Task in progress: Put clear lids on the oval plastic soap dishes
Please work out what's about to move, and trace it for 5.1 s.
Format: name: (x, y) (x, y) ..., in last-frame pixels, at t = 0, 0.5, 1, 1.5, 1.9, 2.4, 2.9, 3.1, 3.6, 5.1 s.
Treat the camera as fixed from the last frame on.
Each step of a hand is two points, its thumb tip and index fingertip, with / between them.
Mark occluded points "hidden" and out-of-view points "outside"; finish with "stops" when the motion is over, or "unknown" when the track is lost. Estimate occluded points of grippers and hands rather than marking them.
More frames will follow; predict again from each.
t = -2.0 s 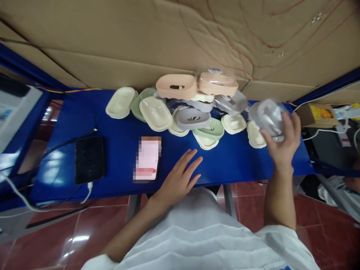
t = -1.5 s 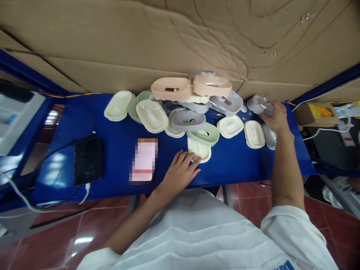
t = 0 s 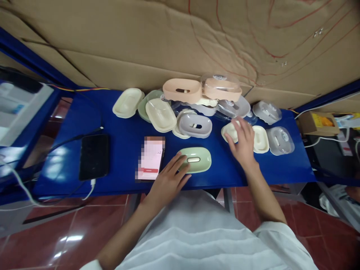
green slotted soap dish: (195, 160) (197, 159) (200, 161) (200, 161) (200, 162) (218, 154) (300, 148) stops
clear oval lid: (228, 110) (225, 128) (200, 156) (201, 158) (200, 159) (219, 152) (301, 146) stops
cream oval tray: (260, 140) (260, 140) (260, 140) (260, 140) (260, 140) (260, 140) (260, 140) (260, 140) (239, 154) hidden
grey slotted soap dish: (195, 125) (195, 125) (195, 125) (195, 125) (195, 125) (195, 125) (195, 125) (195, 125) (195, 125) (189, 159)
left hand: (189, 174)/(192, 166) (191, 170)/(191, 157) (191, 173)/(191, 153) (194, 174)/(193, 157) (192, 174)/(193, 160) (195, 178)/(197, 158) (200, 177)/(205, 168) (199, 167)/(206, 155) (204, 170)/(216, 159) (187, 173)/(189, 163)
right hand: (224, 136)/(229, 119) (230, 145)/(238, 128) (209, 174)/(208, 162) (211, 174)/(211, 163) (211, 175)/(209, 165) (223, 167)/(229, 152) (288, 150)/(307, 150) (295, 152)/(314, 149) (233, 168)/(231, 160) (204, 172)/(196, 164)

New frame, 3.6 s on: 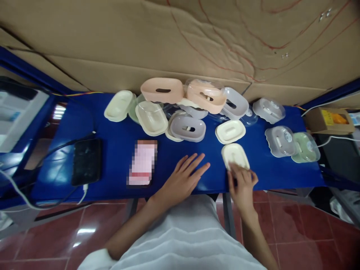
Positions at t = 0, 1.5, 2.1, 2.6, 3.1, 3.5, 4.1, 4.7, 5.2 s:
grey slotted soap dish: (188, 127) (183, 164) (185, 166) (185, 171) (187, 171) (189, 171) (195, 176) (268, 156) (268, 156)
clear oval lid: (207, 89) (207, 89) (202, 90) (187, 165) (187, 168) (189, 168) (196, 173) (270, 154) (270, 154)
cream oval tray: (172, 133) (172, 133) (172, 133) (172, 133) (172, 133) (172, 133) (172, 133) (181, 151) (180, 166)
peach slotted soap dish: (206, 97) (206, 97) (206, 97) (206, 97) (206, 97) (206, 97) (206, 97) (222, 135) (211, 142)
left hand: (197, 176)/(209, 164) (179, 179)/(181, 168) (180, 181)/(183, 174) (180, 183)/(174, 163) (183, 182)/(174, 158) (183, 183)/(179, 159) (186, 187)/(186, 164) (184, 170)/(186, 158) (179, 177)/(183, 174)
right hand: (230, 173)/(228, 163) (197, 177)/(189, 169) (198, 87)/(201, 85) (193, 182)/(187, 173) (192, 183)/(182, 178) (193, 185)/(180, 182) (200, 188)/(192, 179) (225, 159)/(221, 149) (224, 157)/(233, 143)

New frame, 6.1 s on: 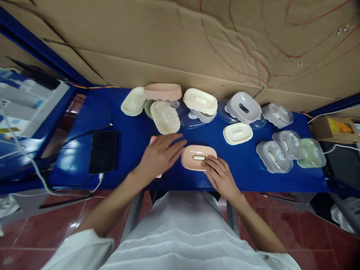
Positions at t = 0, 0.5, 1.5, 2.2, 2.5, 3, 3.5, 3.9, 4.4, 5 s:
peach slotted soap dish: (199, 157) (202, 157) (209, 164) (300, 144) stops
clear oval lid: (167, 110) (173, 115) (209, 162) (303, 142) stops
cream oval tray: (238, 133) (238, 133) (238, 133) (238, 133) (229, 145) (227, 146) (218, 153) (201, 161) (193, 162) hidden
grey slotted soap dish: (245, 107) (245, 107) (245, 107) (245, 107) (245, 107) (245, 107) (227, 123) (231, 121) (208, 153) (200, 156)
clear oval lid: (259, 121) (259, 121) (259, 121) (259, 121) (259, 121) (259, 121) (259, 121) (259, 121) (259, 121) (249, 133)
left hand: (181, 149)/(186, 142) (175, 128)/(175, 116) (196, 176)/(200, 160) (208, 177)/(215, 169) (211, 177)/(220, 165) (214, 174)/(224, 163) (216, 175)/(216, 164) (190, 173)/(191, 171) (192, 171)/(196, 158) (194, 172)/(197, 163)
right hand: (207, 173)/(201, 166) (207, 173)/(205, 161) (216, 177)/(213, 163) (262, 139)/(266, 129) (243, 136)/(237, 134) (241, 137)/(242, 129) (228, 141)/(229, 130) (225, 139)/(229, 131) (214, 165)/(207, 161) (232, 146)/(249, 134)

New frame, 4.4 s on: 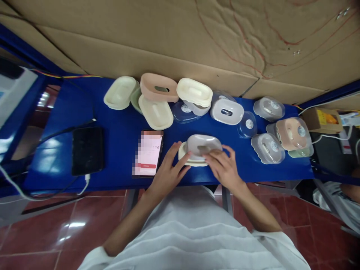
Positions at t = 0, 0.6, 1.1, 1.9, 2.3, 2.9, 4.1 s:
grey slotted soap dish: (204, 146) (195, 150) (200, 156) (202, 161) (217, 158) (246, 120) (247, 123)
clear oval lid: (247, 124) (245, 125) (233, 145) (203, 159) (220, 156) (247, 117) (248, 121)
grey slotted soap dish: (227, 112) (227, 112) (227, 112) (227, 112) (227, 112) (199, 143) (200, 142)
cream oval tray: (194, 92) (194, 92) (194, 92) (194, 92) (194, 92) (194, 92) (202, 155)
left hand: (188, 165)/(191, 152) (190, 166)/(193, 157) (192, 168)/(194, 157) (192, 171)/(194, 148) (199, 168)/(198, 143) (196, 159)/(197, 151) (190, 159)/(198, 151)
right hand: (210, 158)/(203, 154) (228, 138)/(244, 125) (238, 162)/(241, 146) (208, 176)/(200, 170) (220, 173)/(225, 166) (233, 123)/(240, 110) (209, 162)/(211, 148)

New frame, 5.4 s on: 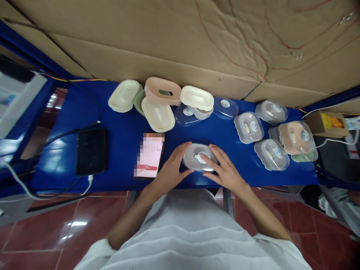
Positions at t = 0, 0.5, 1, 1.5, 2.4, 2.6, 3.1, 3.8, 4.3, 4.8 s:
grey slotted soap dish: (200, 158) (201, 160) (202, 158) (226, 142) (262, 108) stops
clear oval lid: (200, 156) (202, 157) (203, 156) (228, 140) (265, 106) stops
cream oval tray: (197, 98) (197, 98) (197, 98) (197, 98) (197, 98) (197, 98) (201, 105) (192, 153) hidden hidden
grey slotted soap dish: (201, 113) (201, 113) (201, 113) (201, 113) (201, 113) (201, 113) (201, 113) (198, 110) (193, 153) (193, 155)
clear oval lid: (226, 107) (226, 107) (226, 107) (226, 107) (226, 107) (226, 107) (226, 107) (226, 107) (226, 107) (218, 124)
left hand: (193, 167)/(191, 142) (193, 169)/(193, 146) (194, 170)/(194, 146) (191, 171)/(193, 150) (176, 167)/(182, 155) (184, 163)/(188, 148) (192, 160)/(195, 143) (183, 167)/(192, 154) (183, 166)/(191, 161) (186, 168)/(190, 161)
right hand: (204, 172)/(200, 156) (206, 173)/(202, 158) (206, 173)/(203, 158) (223, 158)/(233, 143) (251, 114)/(272, 101) (224, 120)/(229, 104) (203, 121)/(200, 116) (204, 126)/(199, 119) (207, 168)/(198, 165) (216, 133)/(220, 120)

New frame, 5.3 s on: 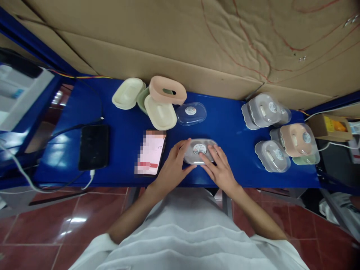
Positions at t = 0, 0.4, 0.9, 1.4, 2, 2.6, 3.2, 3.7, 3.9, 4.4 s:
grey slotted soap dish: (200, 153) (225, 128) (235, 119) stops
clear oval lid: (200, 151) (226, 126) (236, 117) stops
cream oval tray: (160, 114) (160, 113) (177, 122) (193, 145) hidden hidden hidden hidden hidden hidden
peach slotted soap dish: (168, 91) (168, 91) (168, 91) (181, 104) (193, 137) (186, 130) (188, 133) (185, 128) (184, 127) (183, 123)
clear oval lid: (191, 113) (191, 113) (191, 113) (191, 113) (191, 113) (191, 113) (191, 113) (202, 112) (201, 113) (186, 123)
left hand: (196, 163)/(191, 139) (177, 139)/(177, 126) (167, 140)/(176, 137) (173, 152)/(184, 149) (190, 150)/(197, 140) (184, 147)/(187, 141) (185, 149)/(189, 142) (179, 141)/(187, 126) (179, 141)/(187, 123) (182, 136)/(184, 111)
right hand: (203, 167)/(199, 154) (222, 141)/(222, 125) (201, 116)/(201, 104) (200, 122)/(193, 115) (205, 150)/(199, 144) (210, 130)/(202, 116) (210, 130)/(202, 118) (209, 127)/(206, 115) (207, 128)/(206, 116) (198, 143)/(192, 127)

